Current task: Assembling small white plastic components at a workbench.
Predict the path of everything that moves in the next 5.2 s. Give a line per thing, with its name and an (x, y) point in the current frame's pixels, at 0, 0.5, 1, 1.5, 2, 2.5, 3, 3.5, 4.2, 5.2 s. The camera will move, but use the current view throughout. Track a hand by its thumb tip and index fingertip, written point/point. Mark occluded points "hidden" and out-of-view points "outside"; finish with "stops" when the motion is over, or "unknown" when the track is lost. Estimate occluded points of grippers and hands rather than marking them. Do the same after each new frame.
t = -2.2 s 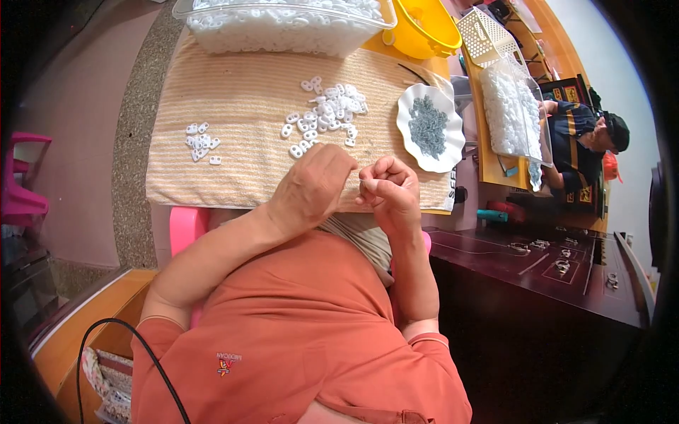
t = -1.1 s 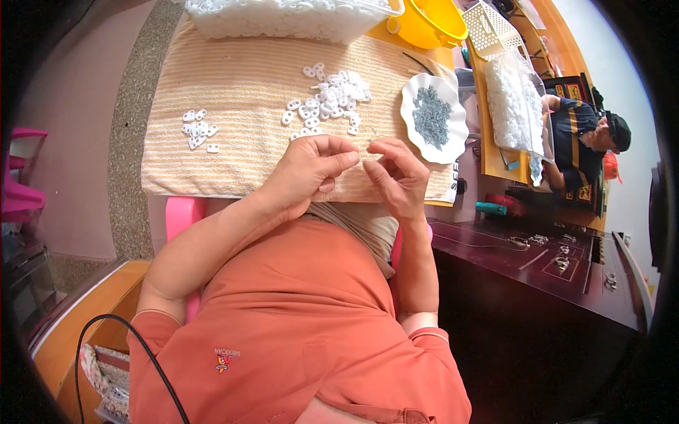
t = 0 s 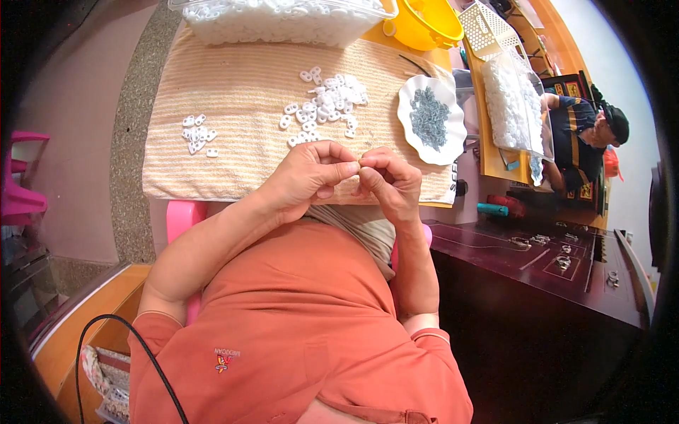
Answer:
white plastic two-hole piece: hidden (317, 175) (316, 182) (326, 181) (343, 169) (360, 159) stops
left hand: (355, 164)/(354, 164) (312, 110)/(345, 130) (314, 117)/(357, 137) (325, 129)/(362, 146) (358, 161)/(363, 158) (353, 162)/(356, 157) stops
right hand: (363, 170)/(361, 164) (356, 169)/(361, 164) (328, 186)/(328, 181) (335, 181)/(337, 176) (367, 162)/(372, 159) (369, 159)/(370, 153) (371, 161)/(367, 154) stops

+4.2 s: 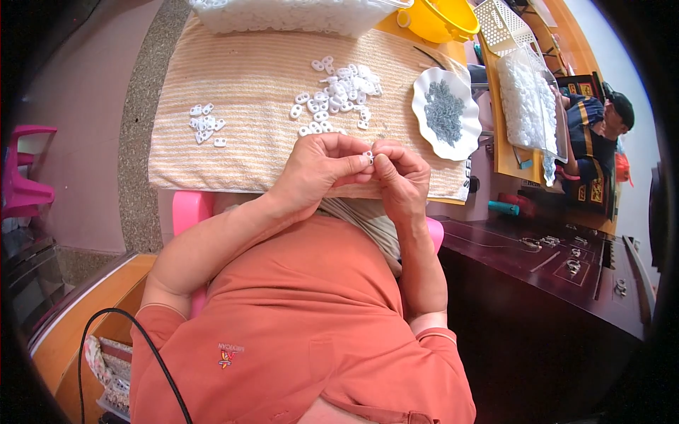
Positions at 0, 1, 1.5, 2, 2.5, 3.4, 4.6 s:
white plastic two-hole piece: (368, 157) (369, 155) (368, 157) (370, 156) (369, 153) (365, 143) (361, 140)
white plastic oval cover: hidden hidden hidden hidden hidden (373, 79) (377, 137)
left hand: (365, 157)/(370, 152) (364, 156)/(367, 149) (365, 160)/(368, 154) (366, 159)/(370, 154) (363, 153)/(367, 147) (359, 143)/(361, 139) (355, 140)/(359, 136)
right hand: (378, 159)/(375, 154) (379, 156)/(375, 150) (380, 156)/(373, 157) (380, 157)/(373, 155) (389, 150)/(380, 146) (380, 82)/(380, 71) (377, 146)/(373, 126)

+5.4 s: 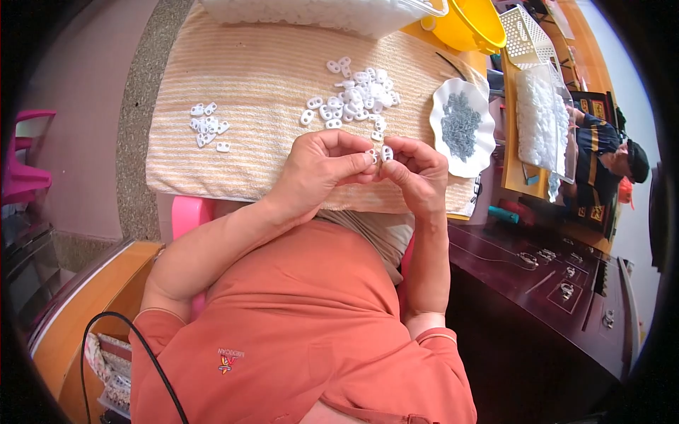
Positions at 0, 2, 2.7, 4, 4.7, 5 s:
white plastic two-hole piece: (372, 156) (371, 160) (374, 164) (384, 179) (400, 122) (399, 114)
white plastic oval cover: (387, 154) (379, 161) (380, 162) (386, 177) (401, 120) (401, 114)
left hand: (368, 157)/(370, 149) (365, 160)/(367, 156) (369, 162)/(370, 158) (379, 178)/(373, 178) (370, 143)/(380, 156) (369, 145)/(374, 160)
right hand: (385, 164)/(384, 140) (378, 172)/(378, 149) (381, 175)/(380, 151) (383, 196)/(380, 168) (399, 129)/(398, 119) (399, 113)/(396, 106)

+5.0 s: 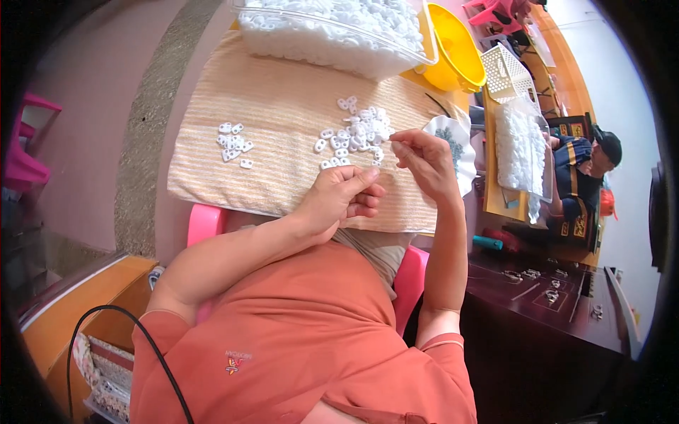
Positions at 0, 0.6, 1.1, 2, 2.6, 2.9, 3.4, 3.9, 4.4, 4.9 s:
left hand: (372, 170)/(375, 183) (373, 175)/(373, 192) (371, 170)/(373, 185) (361, 162)/(363, 175) (364, 166)/(372, 166) (367, 168)/(375, 166) (369, 172)/(371, 168) (370, 176)/(372, 174) stops
right hand: (396, 145)/(393, 140) (469, 93)/(470, 88) (406, 165)/(406, 156) (381, 170)/(381, 162) (380, 172)/(382, 167) (374, 187)/(376, 174) (402, 188)/(403, 178) (398, 188)/(398, 187) stops

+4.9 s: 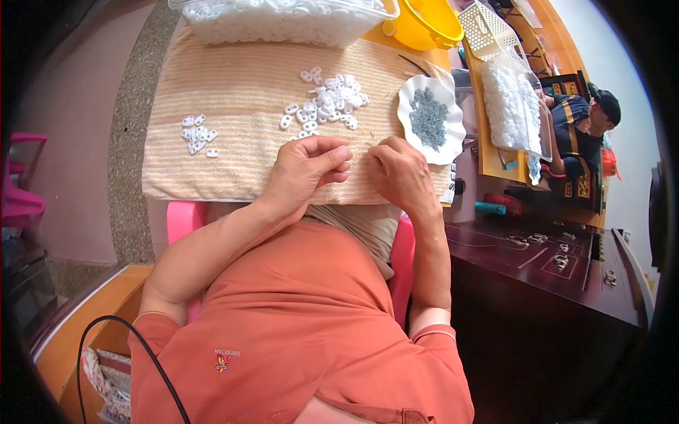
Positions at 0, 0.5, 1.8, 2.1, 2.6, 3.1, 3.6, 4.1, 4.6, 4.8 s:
left hand: (344, 151)/(347, 147) (348, 158)/(351, 150) (349, 164)/(353, 156) (349, 166)/(352, 159) (351, 165)/(354, 159) (351, 163)/(354, 157) (351, 167)/(355, 161) (352, 166)/(354, 161) (349, 162)/(350, 157) unknown
right hand: (378, 162)/(374, 155) (364, 162)/(363, 156) (363, 163)/(359, 160) (361, 164)/(357, 161) (364, 165)/(359, 159) (365, 163)/(360, 158) (364, 164)/(358, 166) (367, 163)/(364, 160) (373, 113)/(374, 105) (374, 104)/(369, 93)

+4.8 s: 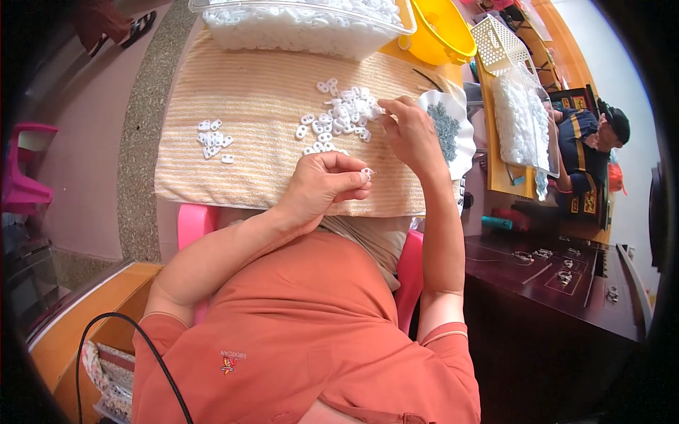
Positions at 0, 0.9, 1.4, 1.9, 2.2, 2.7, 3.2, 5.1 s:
white plastic oval cover: hidden (377, 114) (385, 144) (381, 148) (375, 153) (368, 164) stops
right hand: (388, 118)/(384, 106) (381, 123)/(381, 111) (387, 150)/(386, 135) (384, 156)/(381, 143) (385, 158)/(382, 148) (375, 170)/(368, 153) (371, 172)/(366, 153) (374, 177)/(369, 156)

